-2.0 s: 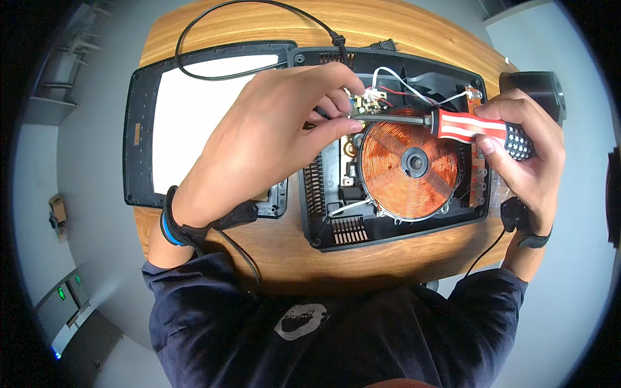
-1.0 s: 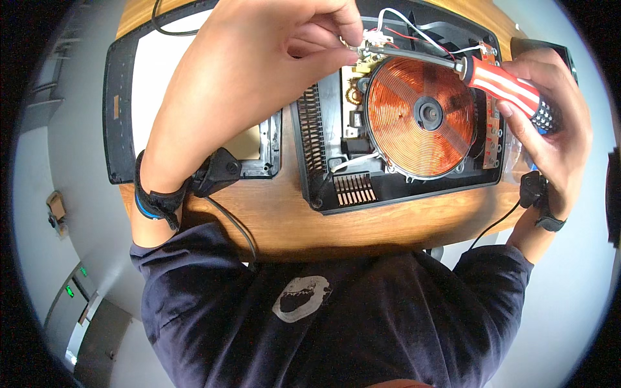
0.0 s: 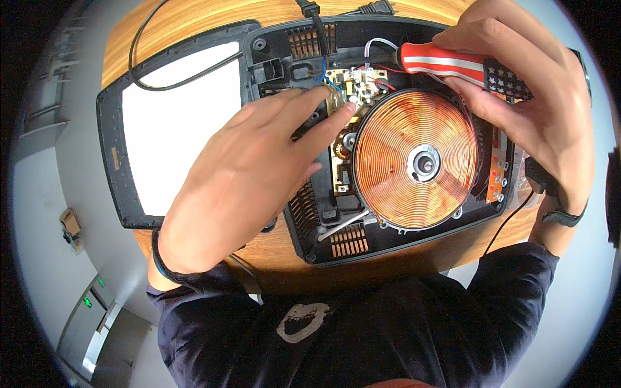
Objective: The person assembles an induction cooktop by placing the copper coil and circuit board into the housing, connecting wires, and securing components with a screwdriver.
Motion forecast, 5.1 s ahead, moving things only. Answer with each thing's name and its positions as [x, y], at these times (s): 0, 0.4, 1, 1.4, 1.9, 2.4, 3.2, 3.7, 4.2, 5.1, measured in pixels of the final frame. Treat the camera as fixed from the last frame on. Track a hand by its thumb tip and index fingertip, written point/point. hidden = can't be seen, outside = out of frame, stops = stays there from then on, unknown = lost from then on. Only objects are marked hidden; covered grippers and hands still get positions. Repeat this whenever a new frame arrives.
flag-patterned screwdriver: [432, 60] [430, 63] [424, 70] [417, 63] [363, 38] [329, 60] [353, 51] [368, 34] [376, 36] [540, 90]
left hand: [307, 165]/[353, 105] [304, 163]/[349, 106] [305, 163]/[353, 104] [307, 159]/[356, 103] [307, 156]/[352, 104] [311, 152]/[348, 104] [316, 148]/[355, 101] [321, 145]/[354, 100] [317, 145]/[350, 99] [299, 171]/[346, 118]
right hand: [463, 86]/[460, 47] [450, 88]/[448, 45] [447, 90]/[444, 41] [435, 86]/[431, 30] [414, 81]/[402, 16] [394, 55]/outside [418, 47]/outside [426, 33]/outside [421, 36]/outside [551, 113]/[556, 87]

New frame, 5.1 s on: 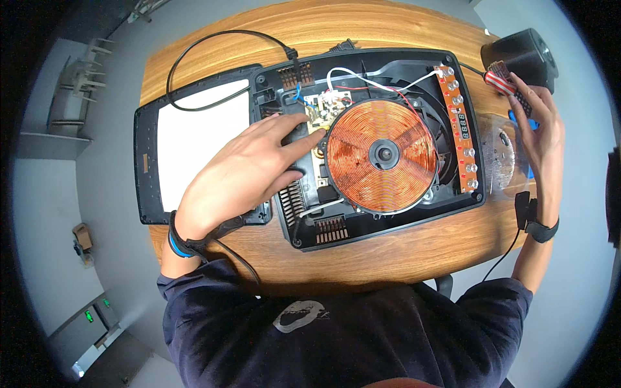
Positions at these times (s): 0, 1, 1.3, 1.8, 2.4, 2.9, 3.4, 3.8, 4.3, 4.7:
flag-patterned screwdriver: [498, 81] [468, 86] hidden hidden hidden hidden hidden hidden hidden hidden
black power cord: [192, 46] [192, 46] [192, 46] [184, 54] [174, 51] [233, 174] [232, 180] [231, 181] [230, 188] [164, 166]
left hand: [293, 175]/[325, 130] [306, 122]/[312, 104] [307, 111]/[316, 87] [267, 52]/[286, 34] [271, 50]/[276, 39] [260, 90]/[260, 76] [256, 93]/[263, 80] [254, 92]/[259, 76] [252, 99]/[258, 88] [262, 108]/[264, 96]
right hand: [513, 98]/[512, 72] [469, 95]/[467, 72] [469, 92]/[463, 72] [472, 124]/[468, 88] [458, 169]/[442, 127] [460, 172]/[443, 130] stops

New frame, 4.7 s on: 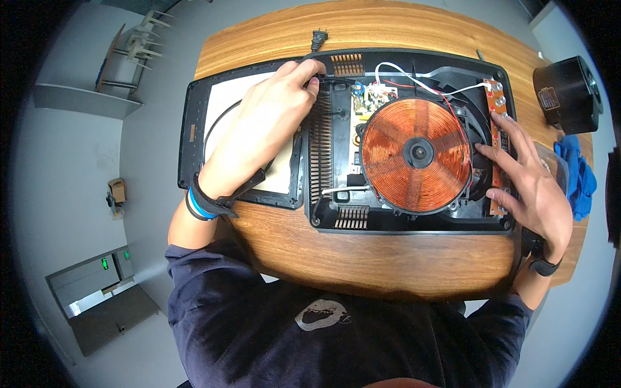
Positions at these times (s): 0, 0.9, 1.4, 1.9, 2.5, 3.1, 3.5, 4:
round copper coil: [417, 153] [417, 153] [417, 153] [417, 153] [419, 141] [415, 141] [395, 139] [391, 135]
black power cord: [209, 133] [212, 127] [260, 169] [207, 149] stops
black cooktop housing: [409, 141] [409, 141] [412, 127] stops
left hand: [309, 94]/[314, 83] [314, 87]/[309, 85] [318, 65]/[317, 57] [339, 136]/[360, 81] [383, 192]/[408, 114] [394, 189]/[420, 123] [384, 186]/[385, 117] [364, 185]/[359, 139]
right hand: [499, 192]/[488, 147] [500, 191]/[488, 149] [485, 186]/[480, 146] [480, 183]/[475, 143] [480, 181]/[478, 145] [491, 199]/[487, 151] [454, 203]/[439, 138] [443, 199]/[431, 115]

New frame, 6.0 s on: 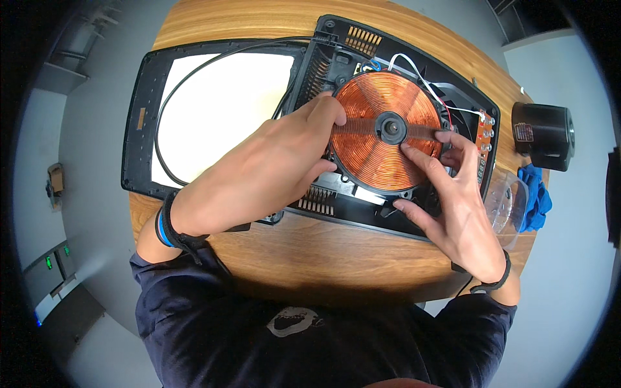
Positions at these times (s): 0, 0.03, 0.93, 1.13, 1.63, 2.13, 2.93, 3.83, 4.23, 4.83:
left hand: [324, 163]/[343, 120] [323, 163]/[342, 120] [322, 154]/[329, 139] [321, 159]/[338, 135] [321, 161]/[333, 142] [324, 159]/[339, 144] [313, 164]/[354, 154] [335, 168]/[364, 150] [329, 168]/[357, 146] [283, 184]/[299, 176]
right hand: [407, 206]/[410, 148] [407, 206]/[409, 148] [424, 176]/[414, 149] [422, 174]/[418, 146] [415, 181]/[418, 142] [422, 179]/[423, 145] [412, 173]/[415, 138] [413, 178]/[413, 126] [411, 176]/[408, 120] unknown

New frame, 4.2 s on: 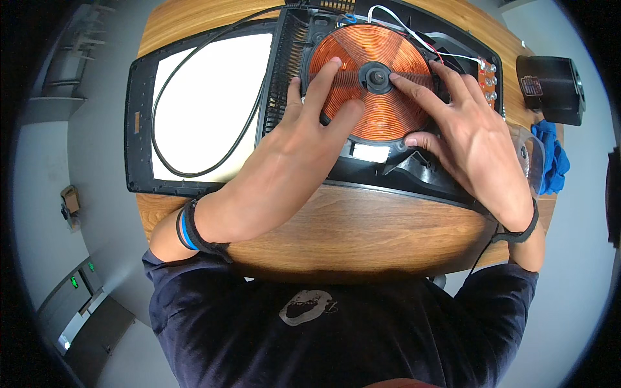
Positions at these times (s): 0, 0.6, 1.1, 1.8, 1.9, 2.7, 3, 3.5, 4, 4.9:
left hand: [325, 137]/[349, 110] [277, 159]/[293, 149] [314, 150]/[314, 136] [319, 149]/[333, 115] [321, 150]/[338, 105] [324, 137]/[333, 80] [322, 138]/[337, 81] [325, 134]/[337, 78] [316, 133]/[333, 78] [315, 131]/[341, 83]

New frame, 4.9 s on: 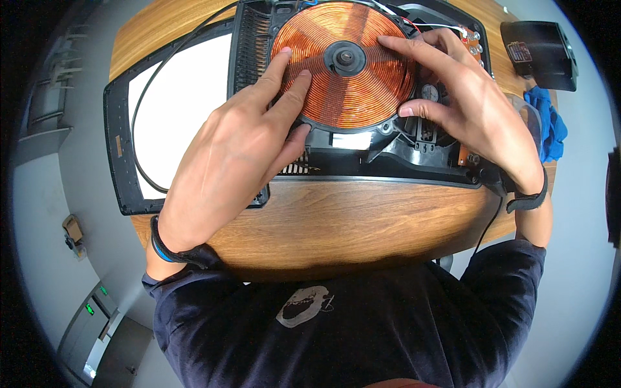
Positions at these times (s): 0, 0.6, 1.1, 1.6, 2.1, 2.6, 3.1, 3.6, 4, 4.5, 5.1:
small screw: hidden hidden hidden hidden hidden hidden hidden hidden [436, 178] [354, 102] [365, 118]
left hand: [292, 128]/[312, 73] [298, 129]/[311, 79] [297, 126]/[310, 75] [276, 130]/[298, 74] [310, 169]/[353, 130] [338, 169]/[381, 135] [359, 174]/[397, 145] [427, 183]/[457, 149] [423, 181]/[427, 164] [337, 105]/[344, 89] [350, 122]/[357, 109]
right hand: [410, 111]/[385, 42] [412, 110]/[388, 40] [406, 108]/[388, 45] [510, 93]/[515, 94] [500, 142]/[506, 128] [500, 141]/[505, 130] [501, 140]/[503, 135] [496, 163]/[503, 153] [449, 191]/[457, 175] [498, 85]/[496, 54] [480, 79]/[476, 38]

